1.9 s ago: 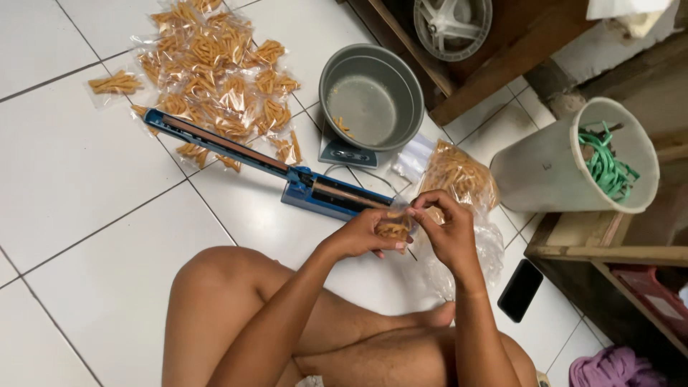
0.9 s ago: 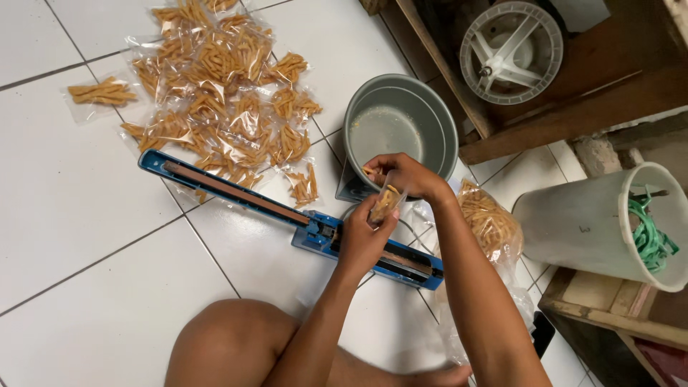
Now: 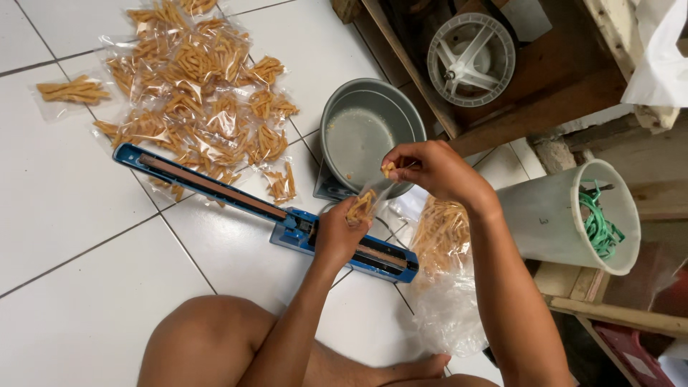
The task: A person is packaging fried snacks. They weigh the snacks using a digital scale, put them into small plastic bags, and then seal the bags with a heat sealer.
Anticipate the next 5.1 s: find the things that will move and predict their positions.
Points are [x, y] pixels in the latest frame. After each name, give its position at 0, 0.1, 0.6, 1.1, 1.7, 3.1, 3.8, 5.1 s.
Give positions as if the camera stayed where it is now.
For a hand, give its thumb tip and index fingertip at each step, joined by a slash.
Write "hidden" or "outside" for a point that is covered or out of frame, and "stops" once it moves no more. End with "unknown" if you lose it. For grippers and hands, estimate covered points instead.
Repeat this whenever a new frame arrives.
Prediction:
small clear bag of snacks: [362, 205] [362, 204] [365, 204] [364, 204] [356, 195] [411, 333] [419, 344] [392, 304]
left hand: [370, 221]/[358, 196] [371, 221]/[359, 196] [373, 221]/[361, 196] [375, 221]/[364, 197] [367, 209]/[352, 186] [401, 336]/[402, 303] [409, 329]/[410, 310] [387, 294]/[393, 306]
right hand: [388, 179]/[386, 174] [383, 182]/[382, 178] [381, 183]/[375, 176] [373, 177]/[372, 166] [353, 187]/[351, 180] [438, 334]/[456, 306] [435, 346]/[442, 328] [409, 306]/[406, 298]

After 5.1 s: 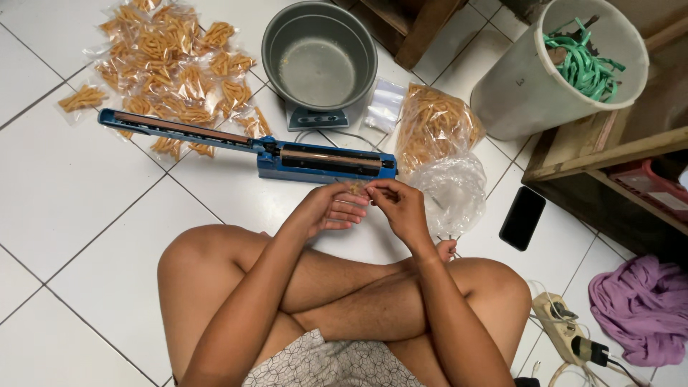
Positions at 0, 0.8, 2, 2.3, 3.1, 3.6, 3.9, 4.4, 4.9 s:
small clear bag of snacks: [356, 191] [347, 150] [339, 135] [338, 136] [332, 133] [328, 135] [326, 134] [317, 133] [327, 136]
left hand: [350, 184]/[364, 196] [345, 161]/[348, 158] [353, 201]/[338, 162] [354, 203]/[338, 161] [345, 194]/[336, 160] [345, 195]/[337, 163] [347, 202]/[334, 163] [340, 204]/[334, 163] [332, 207]/[328, 175]
right hand: [368, 186]/[365, 182] [364, 157]/[366, 156] [347, 163]/[341, 149] [346, 165]/[344, 149] [342, 172]/[327, 160] [342, 171]/[327, 157] [349, 170]/[333, 158] [346, 166]/[331, 152] [223, 153]/[201, 125]

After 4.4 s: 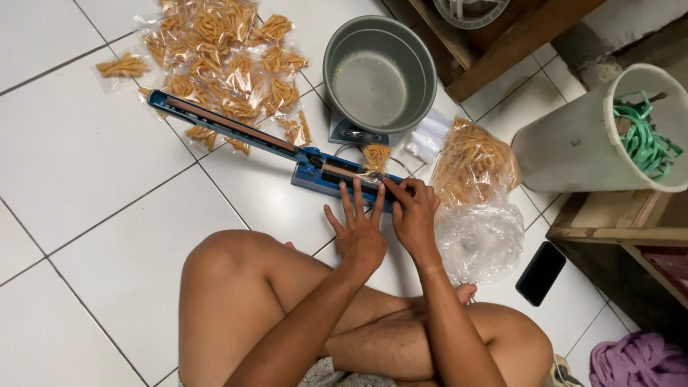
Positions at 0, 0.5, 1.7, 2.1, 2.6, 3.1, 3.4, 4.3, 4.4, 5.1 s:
small clear bag of snacks: [375, 158] [381, 162] [389, 161] [391, 156] [389, 152] [387, 160] [386, 161] [377, 164] stops
blue heat sealer: [332, 176] [353, 182] [352, 180] [353, 176] [353, 173] [353, 180] [352, 181] [344, 185] [344, 186] [338, 173]
left hand: [381, 234]/[385, 192] [370, 234]/[372, 201] [382, 238]/[392, 196] [384, 240]/[391, 197] [385, 237]/[389, 195] [384, 236]/[389, 195] [385, 237]/[390, 197] [383, 235]/[387, 198] [384, 234]/[387, 198] [377, 241]/[380, 213]
right hand: [398, 198]/[387, 181] [278, 158]/[264, 125] [429, 175]/[414, 174] [429, 176]/[414, 180] [431, 176]/[414, 183] [431, 176]/[414, 183] [428, 175]/[413, 183] [424, 174]/[412, 180] [426, 171]/[419, 168] [294, 151]/[296, 124]

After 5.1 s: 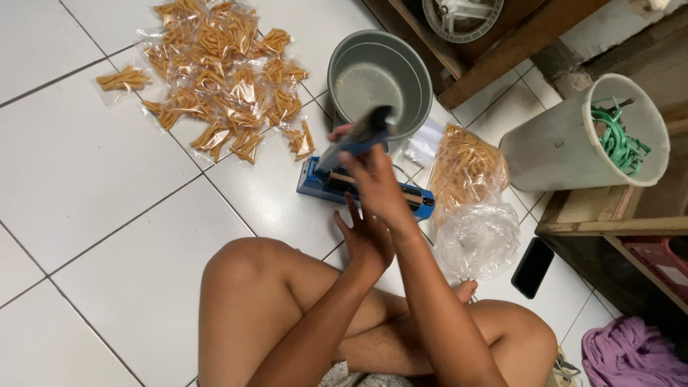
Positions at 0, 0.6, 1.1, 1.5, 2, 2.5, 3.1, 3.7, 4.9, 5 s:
small clear bag of snacks: [379, 171] [381, 172] [406, 176] [399, 210] [373, 227] [376, 225] [372, 217] [373, 218] [367, 218] [367, 217]
left hand: [383, 244]/[383, 217] [389, 235]/[388, 207] [374, 208]/[366, 202] [399, 217]/[383, 196] [381, 245]/[369, 225] [388, 228]/[378, 216] [386, 213]/[375, 212] [389, 213]/[373, 212] stops
right hand: [302, 161]/[302, 136] [366, 182]/[386, 151] [389, 192]/[418, 146] [406, 232]/[415, 181] [387, 215]/[390, 206] [388, 201]/[390, 184] [390, 192]/[397, 178] [399, 198]/[405, 177] [383, 195]/[381, 190] [377, 193]/[379, 192]

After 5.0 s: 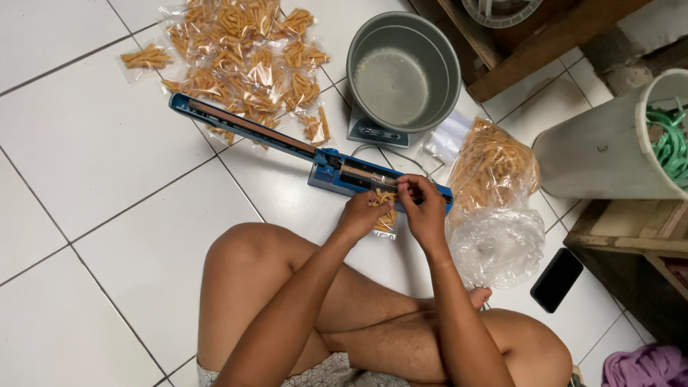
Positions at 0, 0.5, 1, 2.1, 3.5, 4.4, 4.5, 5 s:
small clear bag of snacks: [384, 211] [403, 201] [394, 207] [383, 206] [377, 210] [383, 218] [385, 217] [387, 230]
blue heat sealer: [353, 176] [367, 180] [369, 173] [371, 172] [369, 179] [347, 190] stops
left hand: [402, 209]/[386, 203] [386, 204]/[381, 200] [400, 206]/[392, 202] [402, 204]/[392, 203] [399, 211]/[389, 210] [391, 210]/[390, 213] stops
right hand: [397, 187]/[399, 186] [305, 156]/[294, 128] [473, 157]/[503, 152] [424, 160]/[416, 172] [427, 173]/[419, 182] [401, 168]/[412, 137] [354, 161]/[353, 135] [335, 162]/[336, 136]

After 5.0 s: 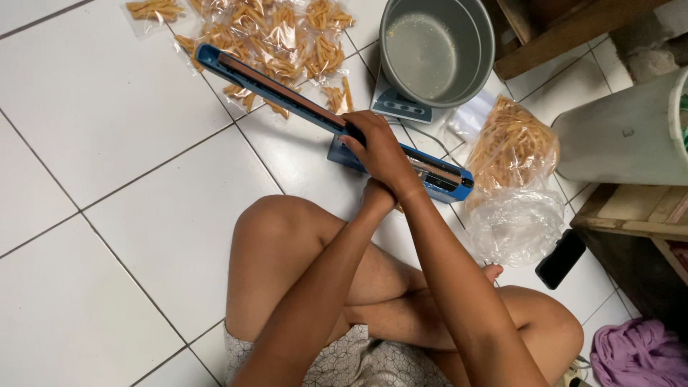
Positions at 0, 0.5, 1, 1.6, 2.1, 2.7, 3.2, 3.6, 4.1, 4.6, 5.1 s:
small clear bag of snacks: [397, 204] [403, 188] [399, 189] [416, 170] [393, 144] [338, 82] [371, 63] stops
left hand: [409, 186]/[405, 188] [416, 179]/[407, 187] [417, 180]/[406, 185] [428, 184]/[419, 177] [398, 146]/[402, 138] [347, 120]/[341, 108] [368, 135]/[360, 122] [427, 183]/[425, 185] [495, 237]/[477, 219] [491, 234]/[479, 213] [483, 227]/[480, 212]
right hand: [355, 134]/[357, 106] [404, 153]/[399, 142] [402, 155]/[401, 150] [436, 160]/[433, 160] [398, 168]/[401, 153] [334, 82]/[340, 53] [400, 139]/[395, 129] [521, 207]/[524, 201] [471, 204]/[472, 206] [440, 190]/[440, 195] [455, 208]/[452, 206]

